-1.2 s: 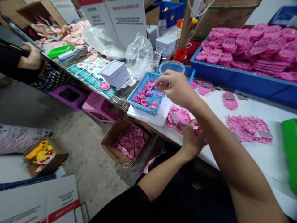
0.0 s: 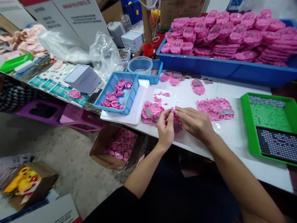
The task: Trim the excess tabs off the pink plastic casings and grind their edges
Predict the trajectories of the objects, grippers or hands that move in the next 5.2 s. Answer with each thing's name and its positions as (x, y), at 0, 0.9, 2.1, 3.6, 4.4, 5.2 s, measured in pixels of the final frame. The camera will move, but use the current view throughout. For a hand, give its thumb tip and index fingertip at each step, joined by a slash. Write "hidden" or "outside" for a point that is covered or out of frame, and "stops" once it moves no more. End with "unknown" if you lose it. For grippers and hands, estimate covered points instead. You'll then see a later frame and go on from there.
pink plastic casing: (175, 122) (175, 120) (174, 120) (173, 121) (160, 119) (160, 119)
pink plastic casing: (198, 87) (198, 87) (198, 87) (185, 113) (183, 122) (180, 123)
left hand: (171, 112)/(172, 109) (178, 118)/(177, 112) (177, 119)/(177, 114) (174, 112)/(173, 105) (190, 121)/(187, 122) (187, 120)/(181, 112)
right hand: (180, 117)/(174, 114) (184, 116)/(178, 112) (184, 117)/(178, 113) (191, 120)/(180, 108) (172, 103)/(166, 103) (185, 94)/(184, 93)

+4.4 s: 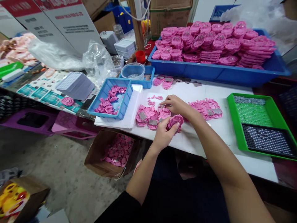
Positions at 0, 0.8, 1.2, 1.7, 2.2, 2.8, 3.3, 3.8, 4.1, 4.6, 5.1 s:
pink plastic casing: (175, 123) (174, 125) (173, 124) (173, 126) (171, 126) (168, 127) (169, 125) (170, 124) (174, 127) (191, 129) (187, 123)
small pink plastic clip: hidden hidden hidden hidden hidden hidden hidden (174, 90) (197, 106) (206, 105) (191, 110)
left hand: (181, 122)/(179, 122) (178, 120)/(173, 114) (177, 119)/(171, 114) (176, 121)/(172, 117) (175, 121)/(171, 116) (175, 121)/(173, 122) (175, 122)/(169, 125) (173, 120)/(169, 117) (176, 122)/(170, 118) (189, 123)/(183, 116) (185, 118)/(182, 112)
right hand: (166, 105)/(159, 106) (176, 96)/(175, 96) (173, 112)/(172, 113) (172, 115)/(174, 116) (171, 115)/(173, 117) (119, 101)/(117, 105) unknown

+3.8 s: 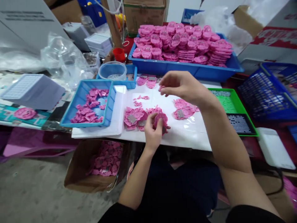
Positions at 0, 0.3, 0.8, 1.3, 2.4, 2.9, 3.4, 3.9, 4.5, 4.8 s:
pink plastic casing: (161, 122) (163, 125) (175, 123) (172, 118) (172, 118) (172, 119) (172, 118) (172, 118) (173, 113) (172, 115)
small pink plastic clip: (161, 89) (182, 101) (190, 101) (177, 106) (173, 109) (169, 110) (169, 110) (170, 110) hidden hidden
left hand: (162, 118)/(158, 115) (165, 119)/(159, 116) (177, 118)/(170, 112) (173, 114)/(169, 109) (170, 113)/(169, 109) (168, 112)/(169, 109) (169, 112)/(169, 110) (169, 113)/(168, 111) (173, 116)/(171, 110) (172, 115)/(170, 112)
right hand: (158, 92)/(158, 87) (184, 101)/(183, 98) (193, 104)/(187, 97) (180, 107)/(177, 104) (175, 111)/(173, 108) (174, 112)/(171, 108) (174, 113)/(170, 109) (175, 113)/(172, 110) stops

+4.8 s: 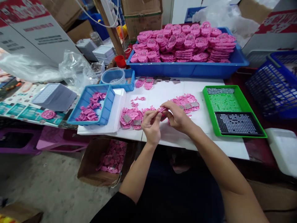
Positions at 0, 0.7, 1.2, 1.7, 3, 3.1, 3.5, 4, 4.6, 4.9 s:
pink plastic casing: (161, 113) (159, 113) (155, 115) (158, 113) (163, 111) (162, 111) (165, 112) (161, 116) (137, 110) (132, 115)
left hand: (160, 113)/(160, 110) (158, 115)/(155, 105) (154, 116)/(157, 110) (158, 113)/(160, 109) (162, 113)/(159, 111) (161, 114)/(158, 111) (167, 115)/(167, 113) (167, 114)/(156, 107) (139, 104)/(139, 100) (132, 112)/(133, 107)
right hand: (165, 111)/(161, 109) (163, 113)/(160, 112) (161, 115)/(155, 112) (164, 113)/(159, 110) (167, 111)/(163, 107) (169, 111)/(163, 106) (173, 108)/(168, 108) (167, 108)/(162, 107) (150, 89)/(151, 86) (150, 86)/(153, 82)

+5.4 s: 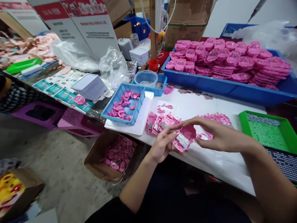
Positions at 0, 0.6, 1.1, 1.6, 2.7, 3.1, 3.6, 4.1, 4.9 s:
pink plastic casing: (187, 135) (177, 143) (179, 143) (189, 144) (190, 145) (189, 144) hidden hidden (188, 141)
small pink plastic clip: hidden hidden hidden hidden hidden hidden hidden (126, 94) (187, 134)
left hand: (174, 130)/(180, 127) (180, 142)/(180, 136) (182, 141)/(179, 131) (189, 137)/(186, 133) (193, 140)/(188, 141) (192, 137)/(187, 138) unknown
right hand: (195, 139)/(182, 125) (166, 103)/(162, 104) (165, 106)/(164, 107) (194, 125)/(190, 126) (190, 134)/(191, 137) (188, 133)/(190, 136) (134, 99)/(129, 102) (134, 93)/(128, 93) (192, 138)/(191, 134)

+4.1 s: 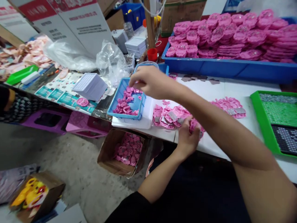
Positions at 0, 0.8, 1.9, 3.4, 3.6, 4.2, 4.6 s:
pink plastic casing: hidden (199, 130) (207, 130) (209, 137) (212, 137) (206, 130) (212, 127)
pink plastic casing: (173, 77) (173, 77) (173, 77) (173, 77) (173, 77) (172, 81) (195, 87)
small pink plastic clip: (130, 89) (198, 123) hidden hidden hidden hidden hidden
right hand: (139, 86)/(132, 88) (204, 127)/(202, 122) (205, 132)/(208, 123) (214, 135)/(210, 133) (214, 127)/(210, 126) (178, 84)/(171, 82) (194, 88)/(192, 90)

